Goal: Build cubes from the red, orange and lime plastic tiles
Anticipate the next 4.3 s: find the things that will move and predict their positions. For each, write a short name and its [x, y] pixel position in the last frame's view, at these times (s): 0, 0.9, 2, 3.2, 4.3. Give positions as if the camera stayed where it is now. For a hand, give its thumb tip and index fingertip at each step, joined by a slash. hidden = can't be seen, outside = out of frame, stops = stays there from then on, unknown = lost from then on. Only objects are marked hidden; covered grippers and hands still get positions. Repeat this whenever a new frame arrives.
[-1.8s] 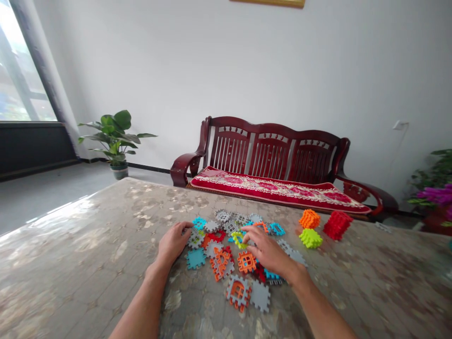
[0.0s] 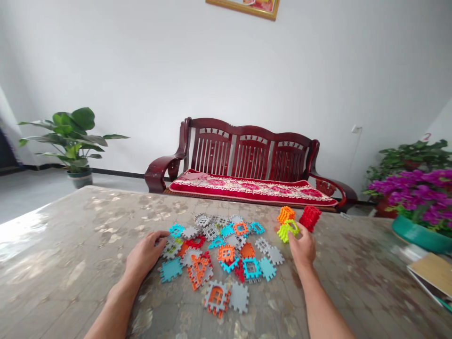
lime window tile: hidden hidden [218, 230] [233, 242] [234, 246]
right hand: [291, 231]/[296, 223] [285, 232]/[284, 224] [220, 236]/[215, 235] [240, 243]/[237, 244] [239, 255]/[233, 242]

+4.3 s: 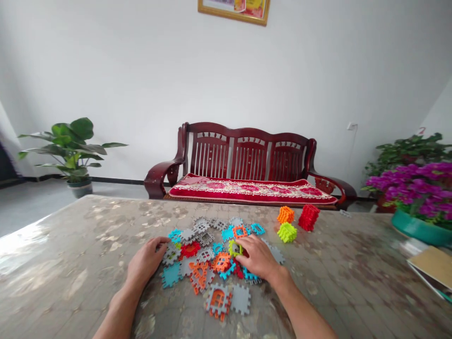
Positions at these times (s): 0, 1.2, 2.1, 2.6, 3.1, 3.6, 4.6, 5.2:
lime window tile: [235, 249] [286, 229] stops
solid lime tile: hidden hidden hidden [176, 248] [176, 248] [176, 248] [163, 250] [189, 243]
left hand: [164, 244]/[169, 243] [166, 244]/[169, 243] [190, 247]/[188, 237] [162, 252]/[163, 248] [169, 254]/[168, 250] [169, 253]/[169, 254] [156, 251]/[162, 243] [164, 247]/[172, 244]
right hand: [240, 257]/[233, 245] [285, 228]/[282, 226] [256, 244]/[253, 241] stops

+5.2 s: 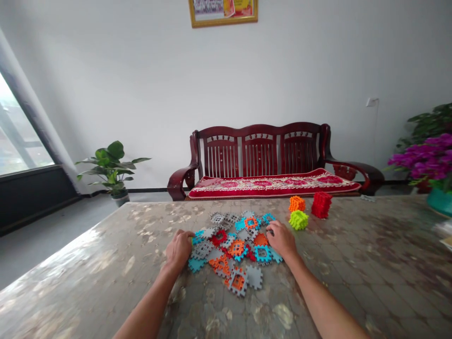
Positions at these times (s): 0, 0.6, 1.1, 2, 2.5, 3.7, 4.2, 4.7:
solid lime tile: [207, 235] [228, 228] [246, 228] [253, 226] [253, 228] [298, 216] stops
left hand: [187, 238]/[194, 236] [227, 226]/[226, 219] [247, 227]/[240, 221] [248, 232]/[248, 222] [250, 226]/[244, 215] [250, 230]/[252, 225] [236, 234]/[234, 228] [206, 231]/[211, 224]
right hand: [270, 232]/[266, 232] [267, 225]/[264, 228] [259, 230]/[256, 230] [258, 230]/[257, 221] [257, 235]/[256, 219] [302, 214]/[307, 210] [268, 230]/[265, 230] [271, 231]/[267, 231]

